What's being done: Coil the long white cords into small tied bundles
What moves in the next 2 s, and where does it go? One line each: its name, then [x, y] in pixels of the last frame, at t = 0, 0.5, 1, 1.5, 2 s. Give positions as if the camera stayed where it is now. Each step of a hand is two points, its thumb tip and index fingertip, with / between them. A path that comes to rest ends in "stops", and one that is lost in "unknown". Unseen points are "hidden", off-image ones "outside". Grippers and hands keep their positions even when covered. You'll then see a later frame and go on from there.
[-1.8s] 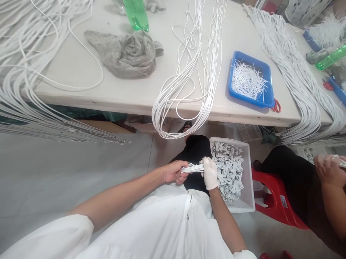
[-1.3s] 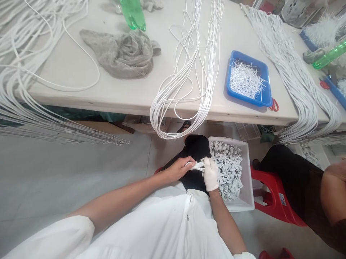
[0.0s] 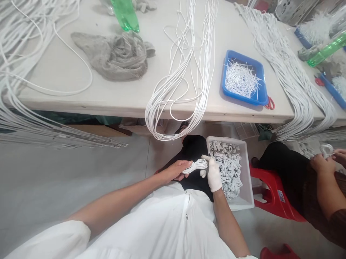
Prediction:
coiled white cord bundle: [196, 165] [205, 170] [221, 184] hidden hidden
long white cord: hidden hidden hidden [201, 173] [182, 122]
left hand: [193, 163]/[190, 172] [197, 166]/[196, 171] [174, 144]/[176, 146] [195, 166]/[194, 173] [192, 120]/[195, 129]
right hand: [209, 158]/[201, 158] [217, 166]/[212, 165] [227, 175]/[224, 177] [205, 155]/[194, 157] [186, 160]/[183, 163]

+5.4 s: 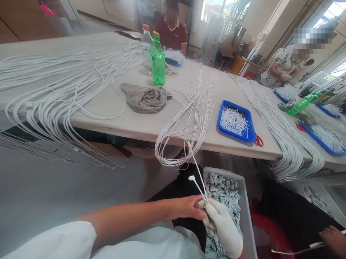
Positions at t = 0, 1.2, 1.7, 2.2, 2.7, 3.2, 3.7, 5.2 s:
long white cord: [202, 189] [193, 194] [194, 205] [198, 202] [194, 171] [200, 180] [191, 183] [194, 196]
left hand: [209, 223]/[218, 214] [199, 209]/[201, 176] [198, 230]/[194, 223] [204, 198]/[212, 201] [194, 163]/[204, 166] [202, 193]/[209, 200] [194, 194]/[201, 202] [199, 212]/[202, 223]
right hand: [204, 201]/[197, 210] [198, 204]/[193, 211] [199, 206]/[195, 210] [216, 208]/[212, 207] [211, 204]/[206, 206] [216, 193]/[212, 180] [198, 181]/[195, 181] [193, 192]/[189, 182]

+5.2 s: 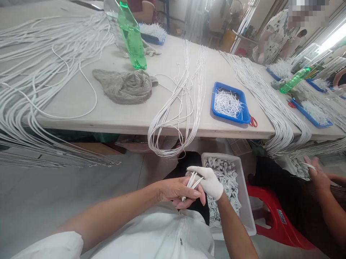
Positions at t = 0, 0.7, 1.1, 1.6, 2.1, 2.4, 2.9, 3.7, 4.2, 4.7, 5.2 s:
long white cord: [194, 181] [180, 155] [177, 150] [192, 153] [196, 161] [186, 147] [192, 171] [196, 185] [193, 176] [196, 179] [199, 176]
left hand: [199, 196]/[203, 204] [190, 170]/[201, 160] [187, 165]/[197, 158] [200, 167]/[209, 161] [204, 168]/[208, 175] [195, 156]/[199, 157] [202, 182]/[199, 189] [197, 203]/[195, 210] [196, 177]/[200, 189] [200, 182]/[200, 191] [200, 187]/[200, 186]
right hand: [192, 178]/[187, 170] [200, 190]/[199, 194] [203, 191]/[199, 188] [201, 185]/[198, 184] [214, 164]/[211, 162] [198, 181]/[200, 182] [201, 179]/[202, 160] [191, 184]/[188, 164] [196, 177]/[193, 165] [197, 185]/[199, 163] [204, 177]/[204, 168]

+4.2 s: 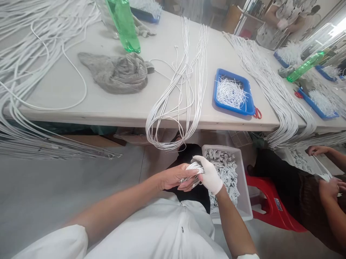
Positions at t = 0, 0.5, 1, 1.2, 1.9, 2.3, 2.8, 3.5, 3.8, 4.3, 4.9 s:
long white cord: [195, 170] [197, 173] [201, 171] [201, 174] [200, 169] [199, 169] [201, 173] [201, 172] [198, 169] [196, 176] [192, 180]
left hand: [198, 171]/[201, 183] [201, 176]/[202, 185] [202, 182]/[202, 181] [202, 196]/[197, 195] [201, 170]/[191, 185] [198, 167]/[190, 185] [200, 180]/[192, 190] [200, 182]/[198, 173] [197, 171]/[197, 168] [201, 187]/[205, 187] [204, 197]/[203, 192]
right hand: [197, 170]/[194, 159] [199, 179]/[200, 157] [206, 171]/[205, 162] [206, 168]/[205, 160] [205, 167]/[199, 154] [203, 174]/[200, 161] [205, 171]/[199, 162] [208, 170]/[203, 160] [201, 171]/[198, 162] [198, 170]/[190, 161] [196, 172]/[190, 160]

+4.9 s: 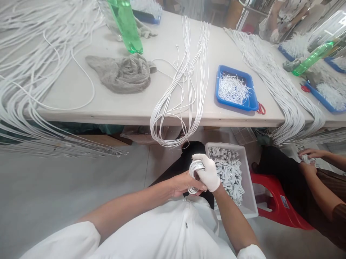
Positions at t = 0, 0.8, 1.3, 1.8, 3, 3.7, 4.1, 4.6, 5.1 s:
long white cord: [195, 174] [192, 167] [191, 171] [192, 173] [192, 179] [196, 171] [195, 171] [193, 155] [181, 155]
left hand: [207, 190]/[206, 186] [202, 173]/[196, 173] [200, 182]/[196, 180] [202, 188]/[196, 184] [200, 192]/[205, 196] [207, 175]/[198, 175] [208, 173]/[198, 176] [202, 158]/[194, 159] [190, 155]/[182, 161]
right hand: [199, 167]/[193, 156] [197, 163]/[199, 165] [196, 166]/[197, 154] [197, 164]/[192, 157] [200, 160]/[194, 169] [202, 154]/[200, 163] [199, 152]/[199, 162] [198, 136]/[198, 140] [222, 94]/[219, 95]

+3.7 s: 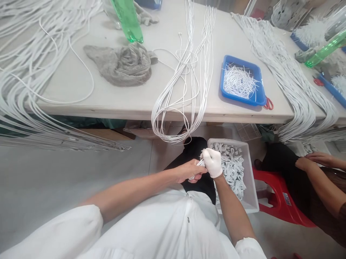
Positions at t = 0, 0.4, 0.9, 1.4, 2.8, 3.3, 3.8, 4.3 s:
long white cord: [199, 167] [197, 167] [196, 152] [183, 151] [178, 154] [196, 133] [211, 173] [204, 150]
white twist tie: hidden hidden hidden hidden hidden [215, 144] [209, 168] [211, 155]
left hand: [210, 172]/[201, 171] [211, 170]/[201, 172] [205, 154]/[197, 156] [192, 151]/[184, 157] [187, 155]/[179, 161] [203, 139]/[200, 142] [209, 180]/[204, 180] [212, 151]/[206, 156]
right hand: [205, 150]/[202, 160] [202, 148]/[201, 158] [202, 132]/[201, 136] [227, 87]/[225, 88] [236, 87]/[236, 90] [221, 153]/[224, 160] [211, 162]/[214, 167] [212, 156]/[214, 165]

